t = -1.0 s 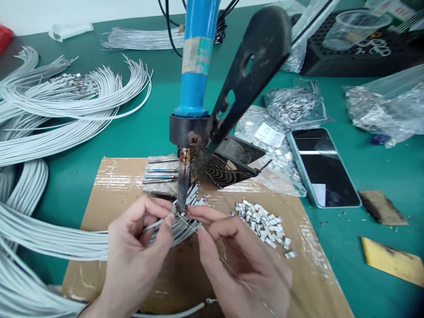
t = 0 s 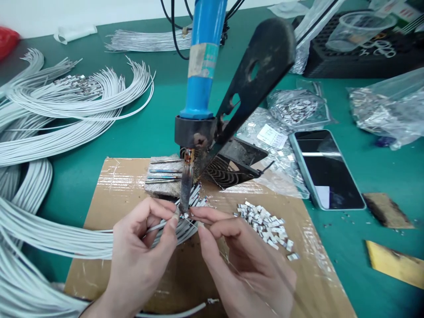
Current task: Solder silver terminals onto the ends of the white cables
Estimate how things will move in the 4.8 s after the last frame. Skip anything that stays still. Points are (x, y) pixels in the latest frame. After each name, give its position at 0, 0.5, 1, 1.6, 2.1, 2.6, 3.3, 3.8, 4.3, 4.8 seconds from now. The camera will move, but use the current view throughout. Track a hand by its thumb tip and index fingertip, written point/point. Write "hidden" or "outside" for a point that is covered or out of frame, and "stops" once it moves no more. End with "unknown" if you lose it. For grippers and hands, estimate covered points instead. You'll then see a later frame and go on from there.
thin solder wire: (229, 268) (229, 267) (229, 267) (229, 267) (228, 270) (226, 268) (293, 303) outside outside outside
white cable: (156, 227) (157, 227) (157, 227) (157, 228) (155, 228) (156, 229) (189, 266) stops
white cable: hidden hidden hidden hidden hidden hidden hidden (172, 242) (175, 264) (168, 306)
left hand: (179, 217)/(178, 225) (179, 219)/(177, 226) (180, 216)/(177, 225) (180, 218)/(178, 225) (179, 219)/(176, 226) (177, 220)/(176, 228) (148, 274)/(160, 264) (128, 261)/(140, 257) (127, 287)/(140, 281) (204, 291)/(198, 310)
right hand: (202, 225)/(204, 247) (203, 224)/(204, 245) (202, 223)/(203, 243) (200, 224)/(200, 239) (198, 226)/(197, 240) (198, 226)/(198, 243) (341, 252)/(272, 235) (276, 243)/(255, 240) (244, 244)/(237, 243) (223, 272)/(218, 275)

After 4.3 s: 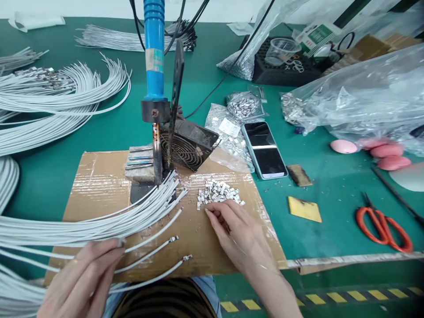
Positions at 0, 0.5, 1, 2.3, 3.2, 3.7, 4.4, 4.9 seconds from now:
red-handled scissors: (381, 226) (381, 226) (381, 226) (329, 231) (194, 308) (299, 249) (376, 224) (376, 224)
thin solder wire: (248, 254) (234, 256) (209, 257) hidden hidden hidden hidden (197, 281)
white cable: (156, 236) (149, 260) (143, 248) (122, 281) (124, 291) (124, 285) (125, 271) (128, 271)
left hand: (112, 261)/(125, 253) (177, 242)/(174, 260) (169, 231)/(165, 256) (150, 265)/(158, 272) (151, 279)/(158, 278) (147, 270)/(162, 269) (152, 250)/(145, 271) (152, 249)/(144, 272)
right hand: (210, 210)/(205, 212) (193, 229)/(190, 234) (173, 239)/(163, 237) (331, 217)/(322, 220) (189, 280)/(206, 302) (272, 221)/(294, 254) (212, 239)/(204, 234) (159, 254)/(147, 254)

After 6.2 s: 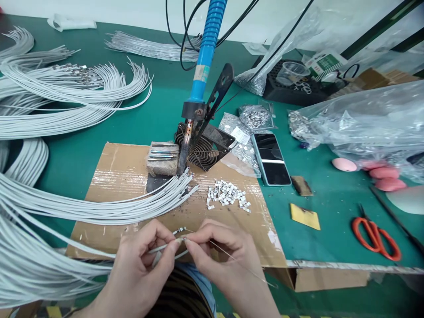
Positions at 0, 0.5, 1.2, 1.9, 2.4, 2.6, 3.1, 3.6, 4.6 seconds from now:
thin solder wire: (232, 257) (209, 257) (207, 250) (239, 242) (224, 232) (222, 232) (219, 233) (215, 226) (208, 211)
white cable: (157, 249) (154, 239) (158, 240) (156, 226) (160, 226) (160, 224) (161, 222) (160, 213) (159, 193)
small silver terminal: hidden hidden hidden (211, 204) (185, 219) (183, 218) (182, 216) (184, 207) (181, 184)
left hand: (179, 237)/(173, 254) (174, 224)/(170, 232) (178, 228)/(174, 236) (178, 217)/(173, 223) (183, 221)/(177, 226) (184, 220)/(177, 226) (183, 219)/(177, 225) (179, 208)/(176, 212) (172, 187)/(175, 191)
right hand: (184, 239)/(182, 252) (181, 233)/(173, 237) (183, 226)/(183, 244) (213, 209)/(212, 214) (187, 214)/(183, 216) (186, 215)/(181, 213) (185, 216)/(180, 211) (210, 209)/(202, 209) (195, 193)/(196, 207)

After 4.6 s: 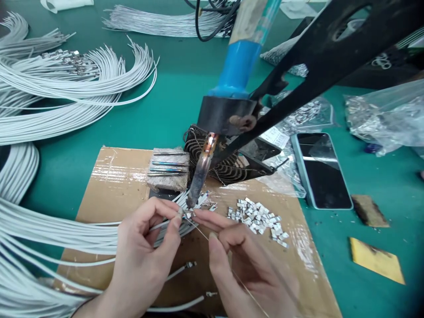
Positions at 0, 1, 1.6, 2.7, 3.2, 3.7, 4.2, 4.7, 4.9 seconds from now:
thin solder wire: (231, 269) (243, 264) (243, 267) (241, 267) stops
white cable: (158, 226) (160, 217) stops
left hand: (177, 215)/(181, 226) (183, 207)/(183, 215) (183, 209)/(182, 218) (182, 211)/(180, 219) (185, 211)/(182, 218) (181, 210)/(181, 218) stops
right hand: (210, 232)/(212, 259) (214, 221)/(217, 247) (213, 220)/(218, 249) (211, 220)/(214, 245) (211, 222)/(214, 247) (209, 222)/(212, 246) stops

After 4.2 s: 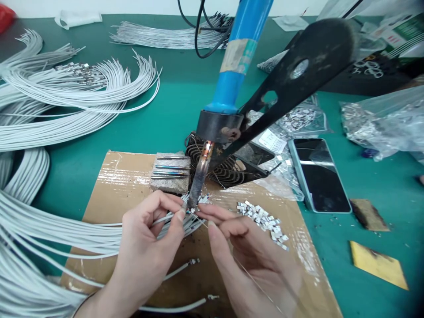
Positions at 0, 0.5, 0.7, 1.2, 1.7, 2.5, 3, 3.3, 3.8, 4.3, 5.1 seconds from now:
left hand: (183, 208)/(184, 218) (182, 207)/(183, 218) (183, 209)/(183, 218) (184, 210)/(184, 219) (184, 211)/(184, 221) (183, 209)/(183, 221) (184, 209)/(185, 222) (184, 209)/(186, 220) (183, 210)/(184, 221) (184, 210)/(185, 221) (192, 213)/(184, 219)
right hand: (209, 223)/(211, 244) (209, 222)/(212, 242) (208, 222)/(211, 242) (208, 222)/(211, 242) (208, 222)/(210, 242) (207, 223)/(209, 243) (205, 221)/(208, 239) stops

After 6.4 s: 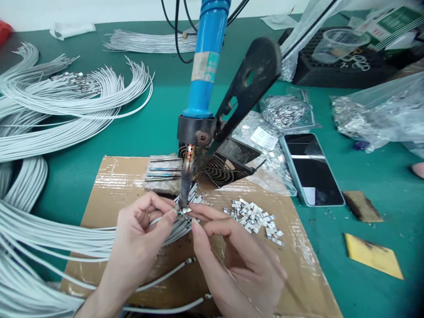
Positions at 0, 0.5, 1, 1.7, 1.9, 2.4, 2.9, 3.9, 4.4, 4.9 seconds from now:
yellow cleaning pad: (373, 255) (373, 255) (373, 255) (373, 255) (373, 255) (372, 260) (184, 220) (365, 251) stops
thin solder wire: (223, 263) (222, 263) (220, 262) hidden hidden hidden (249, 265) hidden hidden hidden
white cable: (166, 276) (166, 276) (166, 276) (166, 276) (166, 276) (194, 313) hidden hidden hidden hidden
white cable: (157, 220) (157, 220) (156, 223) (158, 252) (158, 258) (186, 312) hidden hidden hidden hidden
white cable: (183, 307) (183, 307) (183, 307) (183, 307) (183, 307) outside hidden hidden hidden hidden
white cable: hidden hidden hidden hidden hidden hidden hidden hidden (161, 254) (162, 291)
small silver terminal: (185, 210) (186, 211) (184, 212) (187, 237) (189, 243) (203, 315) hidden hidden hidden hidden
left hand: (180, 208)/(174, 218) (178, 207)/(173, 218) (179, 216)/(174, 222) (171, 243)/(177, 250) (171, 250)/(177, 257) (182, 307)/outside (165, 226)/(163, 206) (137, 248)/(144, 248) (131, 266)/(144, 271) (181, 270)/(178, 298)

